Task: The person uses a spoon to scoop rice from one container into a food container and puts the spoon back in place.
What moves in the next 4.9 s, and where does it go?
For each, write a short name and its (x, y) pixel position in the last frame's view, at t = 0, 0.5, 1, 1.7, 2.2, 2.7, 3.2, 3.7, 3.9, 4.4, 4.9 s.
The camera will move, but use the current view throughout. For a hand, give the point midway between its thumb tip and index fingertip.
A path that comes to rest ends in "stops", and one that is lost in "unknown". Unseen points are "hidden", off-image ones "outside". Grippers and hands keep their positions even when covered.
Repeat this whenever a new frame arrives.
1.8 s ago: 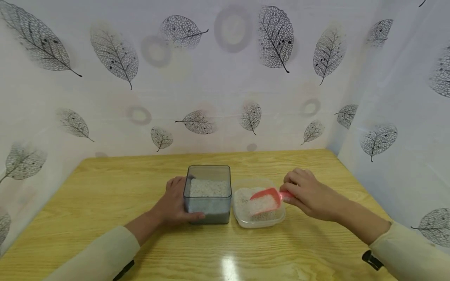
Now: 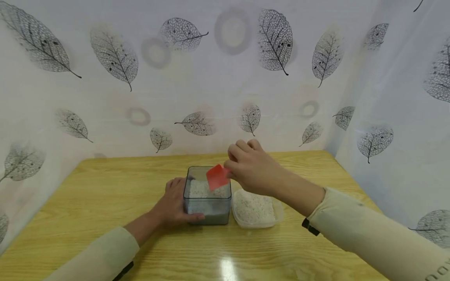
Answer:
red plastic scoop: (220, 176) (209, 183) (207, 186) (206, 188) (207, 184) (212, 182) (220, 177) (228, 169) (235, 167) (266, 175) (290, 194)
right hand: (230, 173) (217, 180) (216, 183) (215, 185) (215, 181) (222, 179) (229, 176) (240, 169) (248, 168) (278, 177) (302, 193)

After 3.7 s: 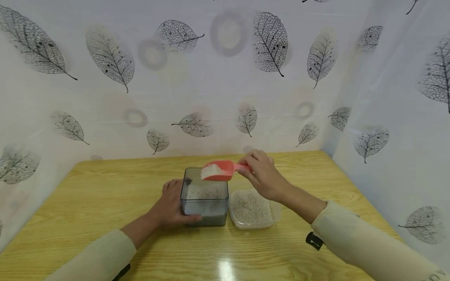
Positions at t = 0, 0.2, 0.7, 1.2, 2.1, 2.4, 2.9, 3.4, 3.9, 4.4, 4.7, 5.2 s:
red plastic scoop: (224, 170) (231, 168) (262, 176) (286, 194) (293, 195) (289, 193) (255, 170) (219, 178) (212, 193) (206, 196) (205, 196) (203, 191)
right hand: (237, 170) (244, 169) (274, 177) (297, 193) (305, 193) (300, 192) (268, 168) (229, 172) (218, 189) (213, 196) (212, 195) (210, 191)

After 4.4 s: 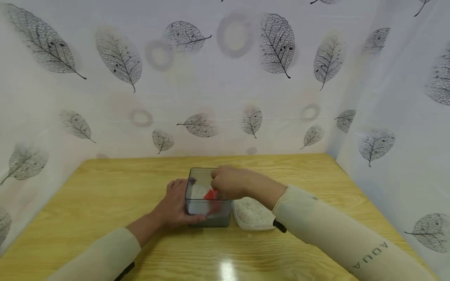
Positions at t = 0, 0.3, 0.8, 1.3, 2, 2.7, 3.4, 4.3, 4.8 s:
red plastic scoop: (211, 196) (210, 196) (208, 191) (212, 186) (225, 177) (250, 169) (273, 189) (281, 185) (254, 167)
right hand: (218, 196) (217, 195) (215, 191) (223, 183) (236, 177) (262, 171) (284, 190) (291, 184) (265, 165)

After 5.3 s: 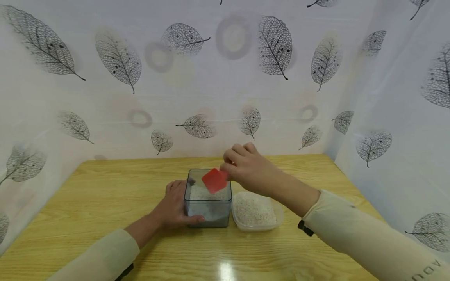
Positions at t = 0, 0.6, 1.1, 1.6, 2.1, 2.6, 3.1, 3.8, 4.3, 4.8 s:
red plastic scoop: (217, 180) (203, 190) (201, 192) (202, 190) (203, 191) (203, 189) (210, 186) (224, 174) (254, 173) (278, 191)
right hand: (224, 176) (206, 183) (206, 187) (206, 191) (205, 190) (208, 185) (218, 182) (234, 173) (265, 173) (288, 191)

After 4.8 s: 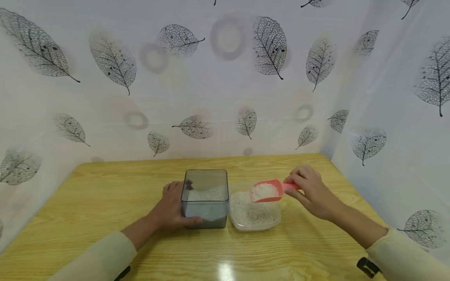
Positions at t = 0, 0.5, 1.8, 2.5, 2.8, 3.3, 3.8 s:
red plastic scoop: (274, 190) (277, 198) (220, 176) (208, 199) (206, 199) stops
right hand: (284, 190) (287, 195) (230, 172) (214, 198) (213, 194) stops

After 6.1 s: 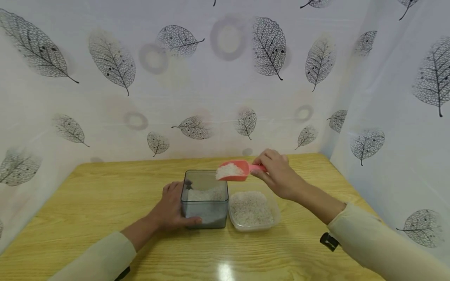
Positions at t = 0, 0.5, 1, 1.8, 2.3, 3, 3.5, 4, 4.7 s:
red plastic scoop: (239, 170) (259, 181) (259, 188) (248, 167) (217, 180) (207, 196) (202, 196) (201, 193) (207, 187)
right hand: (252, 172) (269, 182) (268, 188) (255, 165) (223, 175) (211, 191) (207, 191) (207, 190) (215, 185)

